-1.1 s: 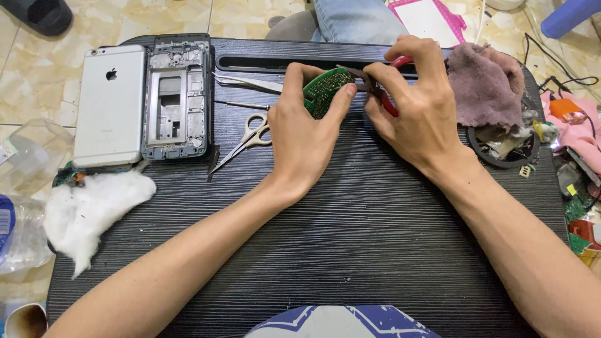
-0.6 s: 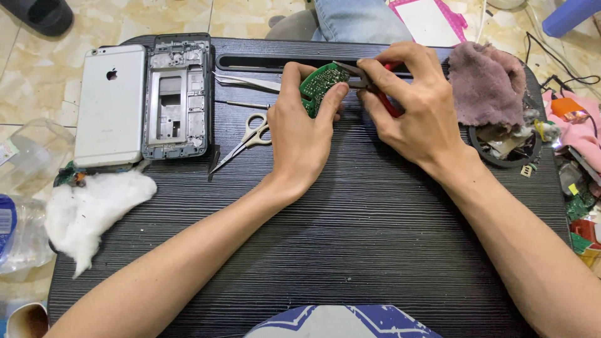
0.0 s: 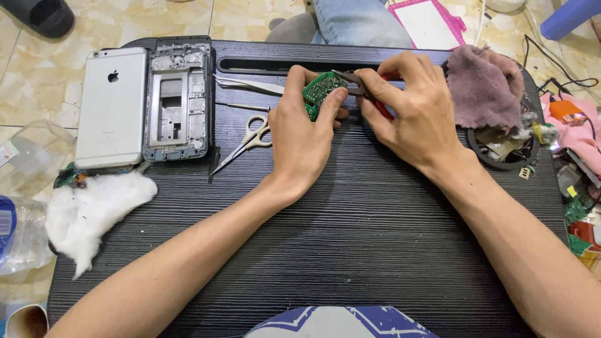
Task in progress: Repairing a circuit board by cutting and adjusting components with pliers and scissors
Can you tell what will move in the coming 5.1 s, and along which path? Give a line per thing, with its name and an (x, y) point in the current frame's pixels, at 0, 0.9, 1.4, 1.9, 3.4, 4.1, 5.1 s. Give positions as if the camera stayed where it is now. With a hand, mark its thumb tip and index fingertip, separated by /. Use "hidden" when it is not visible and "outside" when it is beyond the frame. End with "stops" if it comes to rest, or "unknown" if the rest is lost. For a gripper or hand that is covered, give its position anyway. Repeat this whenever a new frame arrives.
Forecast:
left hand: (343, 86)/(323, 92) (346, 86)/(324, 75) (345, 87)/(322, 75) (345, 88)/(321, 78) (338, 86)/(315, 84) stops
right hand: (363, 96)/(358, 71) (364, 97)/(371, 86) (369, 100)/(378, 93) (363, 105)/(381, 101) (352, 100)/(363, 86) (351, 95)/(368, 82) (351, 103)/(370, 98)

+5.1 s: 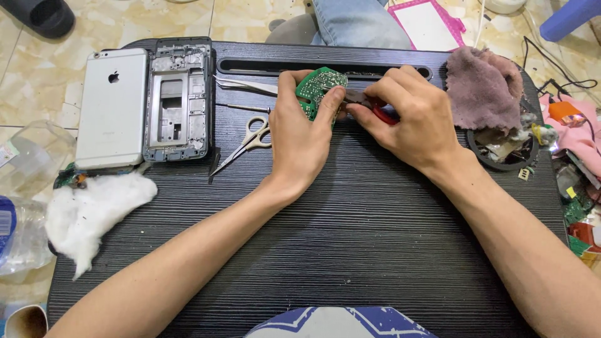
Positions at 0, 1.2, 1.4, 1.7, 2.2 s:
red-handled pliers: (371, 102) (378, 88) (376, 90) (374, 93) (372, 95)
left hand: (339, 87)/(316, 82) (323, 93)/(317, 72) (324, 91)/(319, 71) (325, 100)/(320, 70) (335, 92)/(324, 70)
right hand: (350, 103)/(370, 98) (362, 87)/(380, 80) (359, 90)/(377, 82) (357, 94)/(374, 80) (355, 94)/(372, 83)

